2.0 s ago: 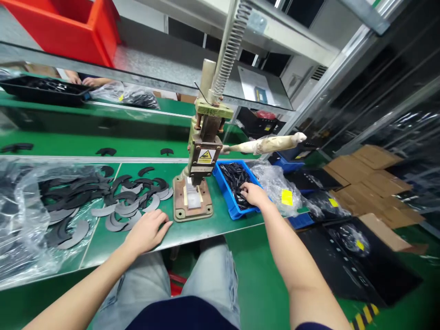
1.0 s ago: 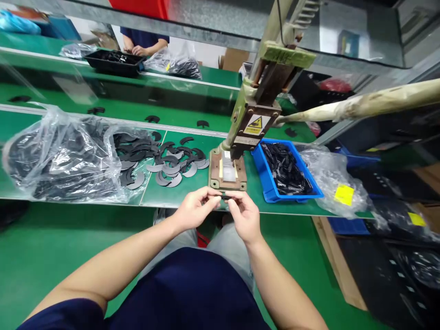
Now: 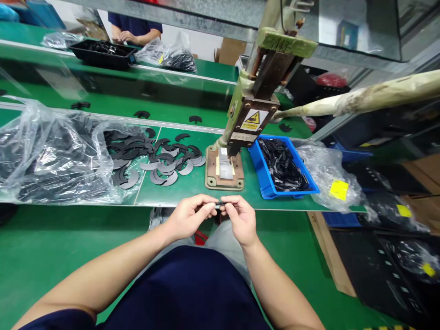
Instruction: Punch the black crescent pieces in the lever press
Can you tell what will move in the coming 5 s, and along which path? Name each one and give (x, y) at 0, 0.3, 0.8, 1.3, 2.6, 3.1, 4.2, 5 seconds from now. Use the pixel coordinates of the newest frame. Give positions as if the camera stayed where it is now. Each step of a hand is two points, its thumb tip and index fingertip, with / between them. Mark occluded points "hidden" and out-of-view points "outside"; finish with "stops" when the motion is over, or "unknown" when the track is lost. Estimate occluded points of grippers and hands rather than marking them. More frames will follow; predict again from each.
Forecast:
tape-wrapped press lever: (357, 99) (357, 99) (367, 99) (307, 153) (303, 165) (291, 159) stops
small black clip: (220, 204) (221, 202) (222, 162) (227, 161) stops
grey-black crescent piece: hidden hidden hidden hidden hidden hidden (196, 143) (208, 142)
left hand: (214, 205)/(219, 205) (215, 208)/(220, 202) (217, 161)/(220, 161) (220, 164)/(226, 164) unknown
right hand: (226, 203)/(221, 199) (225, 200)/(220, 197) (363, 117)/(409, 59) (314, 166)/(312, 184) (295, 193)/(286, 199) (290, 185)/(287, 196) stops

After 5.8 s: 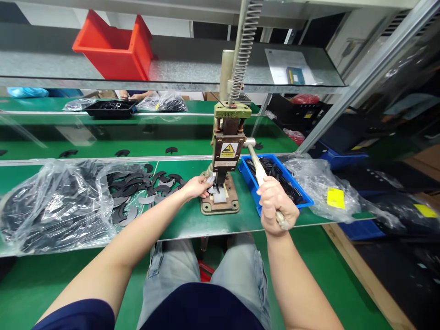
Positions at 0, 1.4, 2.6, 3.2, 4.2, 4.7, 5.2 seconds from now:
tape-wrapped press lever: (263, 178) (289, 143) (297, 134) stops
small black clip: (218, 188) (217, 186) (230, 231) (223, 223) (310, 186) hidden hidden
black crescent piece: (217, 187) (217, 184) (225, 231) (220, 220) (300, 184) hidden hidden
grey-black crescent piece: (210, 182) (211, 188) (216, 232) (216, 231) (299, 188) hidden hidden
left hand: (216, 183)/(208, 186) (214, 184)/(212, 187) (224, 232)/(219, 231) (226, 231)/(209, 231) (197, 228)/(197, 218) stops
right hand: (265, 202)/(266, 212) (288, 147)/(290, 145) (221, 232)/(223, 226) (220, 234)/(221, 230) (313, 181)/(311, 184) (295, 135)/(298, 136) unknown

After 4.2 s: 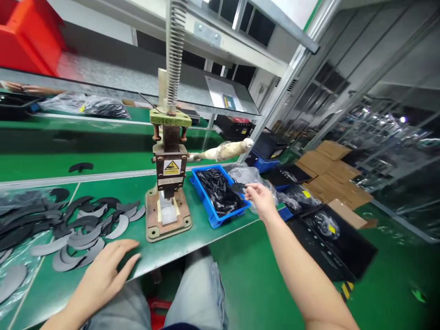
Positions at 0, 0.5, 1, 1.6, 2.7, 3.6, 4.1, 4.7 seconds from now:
tape-wrapped press lever: (223, 151) (223, 151) (223, 151) (223, 151) (223, 151) (223, 151) (217, 150) (204, 189)
small black clip: hidden hidden hidden hidden (210, 200) (162, 244) (156, 202) (165, 200)
left hand: (138, 259)/(139, 245) (137, 259)/(139, 250) (138, 257)/(137, 249) (137, 258)/(135, 255) (140, 253)/(140, 245) (156, 254)/(161, 247) (152, 203)/(157, 201) (158, 204)/(165, 203)
right hand: (246, 185)/(245, 187) (233, 146)/(235, 147) unknown

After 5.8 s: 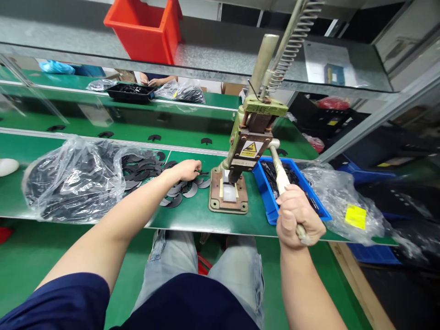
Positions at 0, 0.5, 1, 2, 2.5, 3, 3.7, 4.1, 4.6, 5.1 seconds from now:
black crescent piece: (202, 172) (212, 184) (224, 185) (225, 182) (228, 185) stops
grey-black crescent piece: hidden hidden hidden hidden hidden (205, 183) (207, 173) (213, 181) (217, 182) (219, 180)
left hand: (197, 174)/(199, 171) (210, 189)/(207, 187) (229, 179)/(221, 180) (232, 183)/(227, 182) (217, 182)/(218, 181) (203, 189)/(205, 180) (205, 176)/(209, 168) (212, 184)/(218, 184) (221, 178)/(214, 181) (225, 181)/(221, 180)

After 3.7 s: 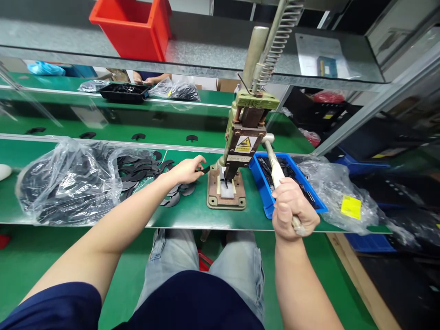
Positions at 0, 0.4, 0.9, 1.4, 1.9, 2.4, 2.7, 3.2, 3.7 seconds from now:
tape-wrapped press lever: (279, 178) (278, 177) (279, 176) (278, 176) (279, 177) (279, 176) (298, 171) (337, 125) (337, 125)
small black clip: (227, 182) (227, 182) (227, 182) (227, 182) (227, 182) (227, 182) (226, 183) (217, 191) (224, 206)
black crescent piece: (225, 181) (225, 181) (225, 181) (225, 181) (225, 181) (225, 181) (225, 181) (216, 191) (222, 204)
grey-black crescent piece: (204, 171) (211, 179) (214, 179) (216, 177) (218, 179) (218, 180) (218, 181) (207, 191) (210, 204)
left hand: (203, 173)/(206, 165) (209, 181)/(216, 181) (218, 175)/(212, 178) (222, 177)/(218, 177) (221, 177)/(215, 180) (224, 177)/(216, 179) (223, 177)/(218, 180) (214, 186)/(204, 191) (219, 199)/(208, 204)
right hand: (280, 204)/(281, 215) (280, 204)/(282, 216) (280, 204)/(282, 216) (280, 204)/(283, 217) (280, 204)/(283, 217) (281, 204)/(282, 217) (314, 179)/(308, 188) (236, 196)/(239, 187) (217, 206)/(218, 206)

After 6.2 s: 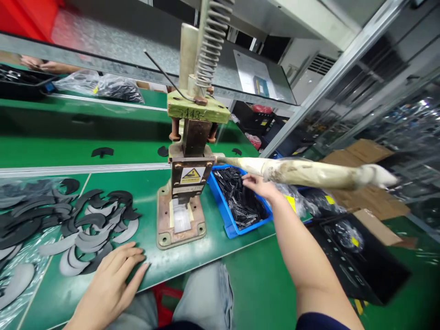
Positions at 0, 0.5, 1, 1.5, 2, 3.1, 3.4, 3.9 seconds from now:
tape-wrapped press lever: (299, 172) (299, 172) (299, 172) (299, 172) (299, 172) (273, 140) (270, 146) (235, 188)
small black clip: hidden hidden (245, 195) (238, 201) (165, 277) (169, 207) (178, 204) (177, 204)
left hand: (143, 266)/(146, 260) (144, 266)/(143, 261) (144, 268)/(142, 265) (141, 272)/(142, 267) (156, 291)/(167, 274) (165, 209)/(169, 206) (169, 211)/(177, 208) (170, 210)/(178, 207)
right hand: (244, 177)/(245, 172) (234, 204)/(237, 199) (240, 197)/(245, 194) (242, 208)/(235, 201) (176, 280)/(164, 268) (381, 196)/(306, 100) (308, 207)/(279, 197) (229, 247)/(232, 259)

